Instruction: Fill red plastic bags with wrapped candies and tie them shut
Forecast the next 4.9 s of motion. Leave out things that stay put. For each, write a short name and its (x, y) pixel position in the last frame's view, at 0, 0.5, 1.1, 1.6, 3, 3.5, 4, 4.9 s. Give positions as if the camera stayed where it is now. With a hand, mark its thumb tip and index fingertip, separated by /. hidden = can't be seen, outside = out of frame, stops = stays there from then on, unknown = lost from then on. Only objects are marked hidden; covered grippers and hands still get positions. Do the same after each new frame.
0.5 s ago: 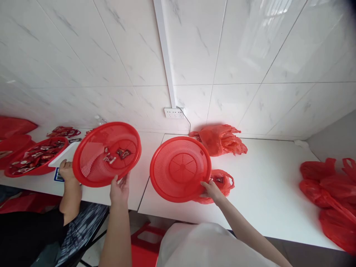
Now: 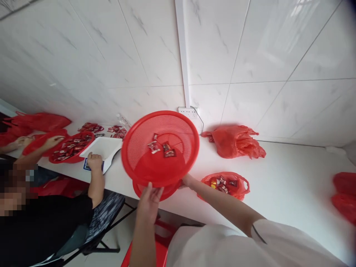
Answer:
red plastic colander basket: (157, 185) (134, 162) stops
red plastic colander basket: (161, 148) (182, 152) stops
red plastic bag full of candies: (224, 186) (224, 186) (224, 186) (227, 184) (267, 227) (262, 225) (251, 229) (263, 215)
red and white wrapped candies: (154, 146) (174, 150) (178, 153) (179, 149) stops
left hand: (150, 182)/(151, 176) (169, 179)/(171, 175) (176, 167)/(179, 167) (204, 192)/(200, 194) (247, 196)/(243, 209) (242, 205)/(244, 216) (233, 211)/(235, 214) (238, 194)/(241, 196)
right hand: (175, 174)/(174, 176) (174, 180)/(173, 180) (236, 207)/(228, 202) (245, 195)/(242, 192) (253, 201)/(240, 191) (253, 214)/(245, 215) (244, 216)/(239, 221) (247, 191)/(243, 186)

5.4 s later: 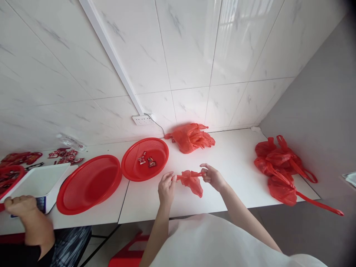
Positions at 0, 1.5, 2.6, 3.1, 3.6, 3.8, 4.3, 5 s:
red plastic bag full of candies: (191, 182) (248, 169) (267, 164) stops
thin red plastic bag: hidden hidden hidden (204, 142) (177, 163) (176, 165) (175, 184) (187, 179)
left hand: (175, 176)/(178, 179) (166, 197)/(168, 203) (164, 195)/(168, 204) (164, 195)/(168, 204) (166, 195)/(170, 204) (166, 196)/(171, 205) (185, 193)/(188, 191) (186, 188)/(192, 183)
right hand: (205, 165)/(201, 167) (253, 167)/(254, 166) unknown

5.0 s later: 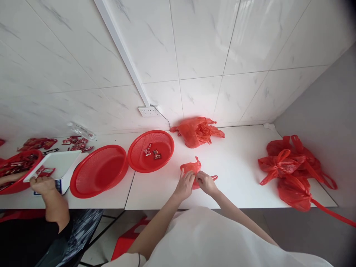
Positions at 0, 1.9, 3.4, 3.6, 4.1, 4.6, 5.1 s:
red plastic colander basket: (151, 151) (151, 151) (151, 151) (151, 151) (152, 151) (169, 149) (187, 153)
red and white wrapped candies: (147, 151) (147, 151) (147, 151) (147, 151) (147, 151) (177, 159) (196, 160)
left hand: (190, 183)/(197, 178) (184, 176)/(184, 174) unknown
right hand: (202, 181)/(197, 183) (197, 183)/(193, 172) (205, 176)/(195, 164) (204, 176)/(194, 164) (197, 180)/(193, 179) (199, 170)/(195, 168) (193, 164)/(190, 157)

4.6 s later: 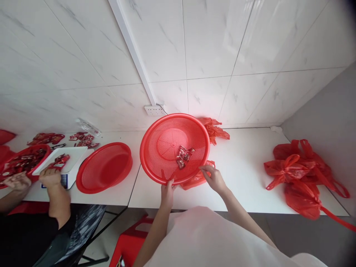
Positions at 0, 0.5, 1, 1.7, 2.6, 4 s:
red plastic colander basket: (175, 149) (193, 153) (169, 157) (151, 159) (187, 164) (188, 166)
red and white wrapped candies: (181, 159) (200, 160) (204, 174) (197, 173) hidden hidden
red wrapped candy: hidden hidden (181, 168) (170, 167) (193, 177) (191, 181)
dark red wrapped candy: hidden hidden (172, 174) (162, 176) (183, 182) (182, 185)
left hand: (172, 178)/(170, 172) (184, 185)/(183, 182) (165, 185)/(162, 180) (154, 188)/(150, 184) (170, 190)/(168, 186) (170, 192)/(169, 188)
right hand: (205, 170)/(200, 169) (198, 165)/(195, 158) (204, 166)/(199, 168) (194, 175)/(201, 166) (195, 175)/(193, 174) (193, 182)/(190, 179)

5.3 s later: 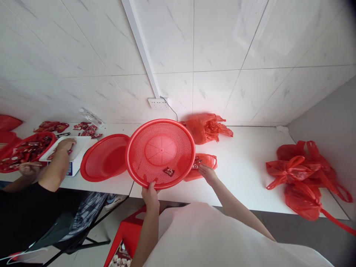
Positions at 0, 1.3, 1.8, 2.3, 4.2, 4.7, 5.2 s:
thin red plastic bag: (201, 166) (201, 166) (201, 166) (201, 166) (207, 174) stops
dark red wrapped candy: (169, 171) (184, 176) (196, 169) hidden hidden hidden hidden
left hand: (155, 181)/(150, 177) (158, 181)/(155, 177) (149, 183)/(145, 179) (154, 183)/(151, 180) (153, 164)/(153, 164) (121, 168)/(122, 169) (115, 169)/(115, 167)
right hand: (200, 165)/(200, 164) (185, 178)/(180, 176) (196, 168)/(197, 168) (194, 168)/(191, 169) (224, 160)/(224, 154) (217, 161)/(218, 157) (182, 171)/(181, 171)

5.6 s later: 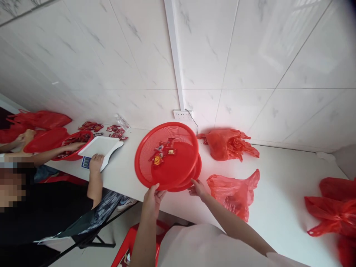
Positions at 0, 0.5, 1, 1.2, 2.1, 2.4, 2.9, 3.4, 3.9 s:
red plastic colander basket: (167, 155) (184, 160) (164, 161) (169, 156) (174, 151) stops
red plastic colander basket: (181, 174) (156, 171) (134, 168) (123, 167) stops
thin red plastic bag: (233, 194) (233, 194) (233, 194) (233, 194) (232, 192) (231, 194) (226, 183) (229, 181) (233, 182)
left hand: (159, 184)/(158, 183) (163, 188)/(166, 186) (153, 184)/(154, 184) (161, 174)/(161, 174) (203, 175)/(201, 175) (212, 182)/(212, 177) (199, 174)/(200, 177) (206, 171)/(199, 166) (206, 159)/(205, 164)

